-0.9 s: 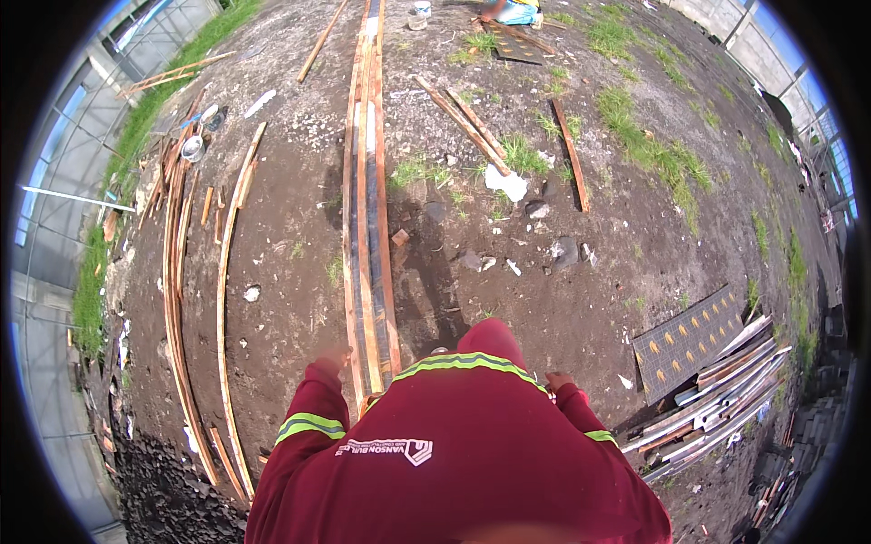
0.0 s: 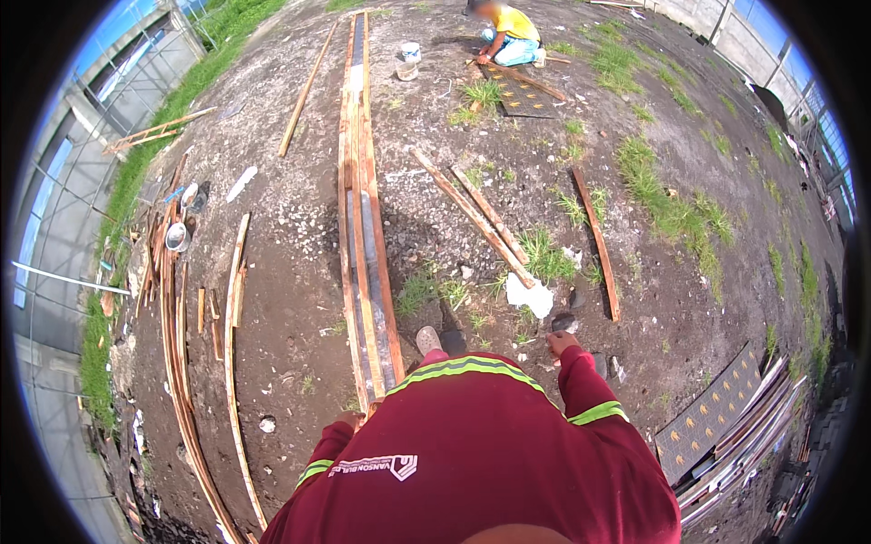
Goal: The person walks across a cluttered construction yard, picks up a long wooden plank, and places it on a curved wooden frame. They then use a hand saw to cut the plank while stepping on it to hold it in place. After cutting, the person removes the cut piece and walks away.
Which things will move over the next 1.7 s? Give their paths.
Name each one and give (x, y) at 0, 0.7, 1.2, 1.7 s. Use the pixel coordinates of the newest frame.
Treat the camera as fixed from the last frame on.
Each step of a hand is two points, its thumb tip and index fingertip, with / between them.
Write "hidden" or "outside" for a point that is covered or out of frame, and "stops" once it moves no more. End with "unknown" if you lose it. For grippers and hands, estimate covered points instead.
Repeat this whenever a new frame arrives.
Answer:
left hand: (365, 424)/(366, 416) (350, 302)/(346, 312) (360, 221)/(354, 230) (348, 179)/(343, 186)
right hand: (546, 336)/(547, 338) (534, 176)/(533, 176) outside outside

